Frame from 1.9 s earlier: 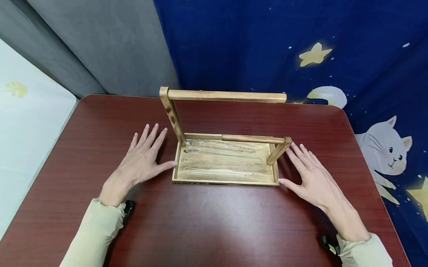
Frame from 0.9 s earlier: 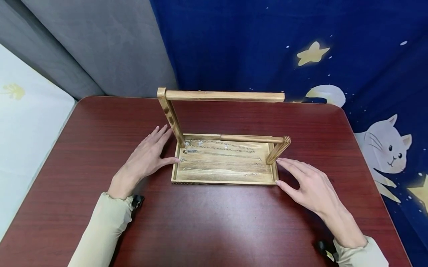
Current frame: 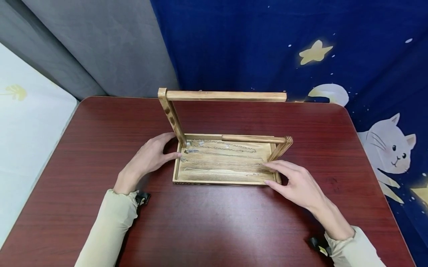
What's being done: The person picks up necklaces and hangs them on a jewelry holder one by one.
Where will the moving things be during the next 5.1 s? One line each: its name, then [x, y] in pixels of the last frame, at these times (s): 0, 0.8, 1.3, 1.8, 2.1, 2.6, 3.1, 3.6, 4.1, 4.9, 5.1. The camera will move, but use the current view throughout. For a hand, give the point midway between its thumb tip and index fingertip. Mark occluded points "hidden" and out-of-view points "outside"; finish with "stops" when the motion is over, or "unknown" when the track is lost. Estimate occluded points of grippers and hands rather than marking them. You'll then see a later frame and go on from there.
right hand: [261, 175] [252, 173] [247, 172] [241, 171] [239, 171] [235, 171] [232, 172] [230, 172] stops

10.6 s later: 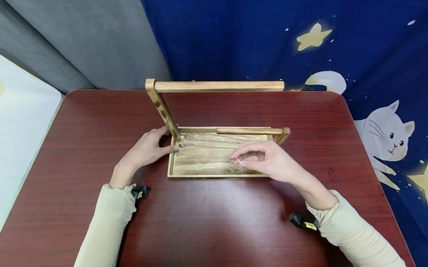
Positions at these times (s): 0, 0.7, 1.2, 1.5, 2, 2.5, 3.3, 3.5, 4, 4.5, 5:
thin silver chain necklace: [225, 165] [233, 163] [242, 161] [251, 160] [259, 158] [266, 156] [277, 155] [279, 155] [294, 145] [305, 142] [312, 134]
right hand: [232, 161] [243, 154] [250, 149] [257, 144] [268, 142] [276, 143] [286, 141] [288, 141] [304, 130] [319, 125] [327, 116]

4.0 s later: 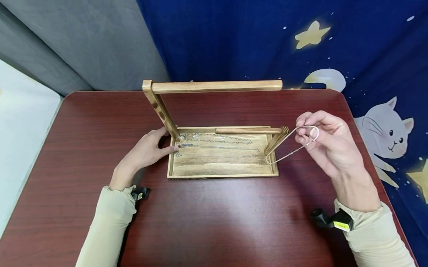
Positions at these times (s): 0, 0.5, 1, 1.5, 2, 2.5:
thin silver chain necklace: [293, 144] [304, 141] [311, 133] [305, 122] [292, 112] [279, 106]
right hand: [302, 129] [318, 123] [326, 115] [317, 100] [302, 90] [291, 84]

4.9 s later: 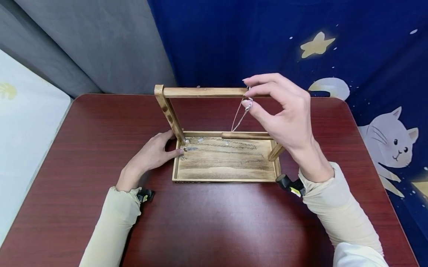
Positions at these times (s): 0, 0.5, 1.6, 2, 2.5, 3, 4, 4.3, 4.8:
thin silver chain necklace: [241, 111] [236, 114] [205, 120] [195, 124] [189, 125] [186, 121] [190, 119] [189, 115] [189, 115]
right hand: [242, 96] [229, 103] [195, 103] [183, 105] [171, 103] [167, 105] [180, 111] [185, 112] [199, 115]

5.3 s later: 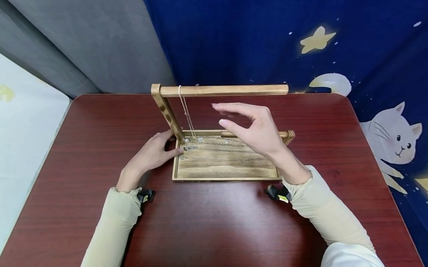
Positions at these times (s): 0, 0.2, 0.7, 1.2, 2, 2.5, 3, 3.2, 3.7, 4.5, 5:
right hand: [214, 115] [219, 115] [231, 117] [240, 123] [250, 139] [250, 148] [247, 152] [246, 153] [240, 158] [235, 157] [233, 157]

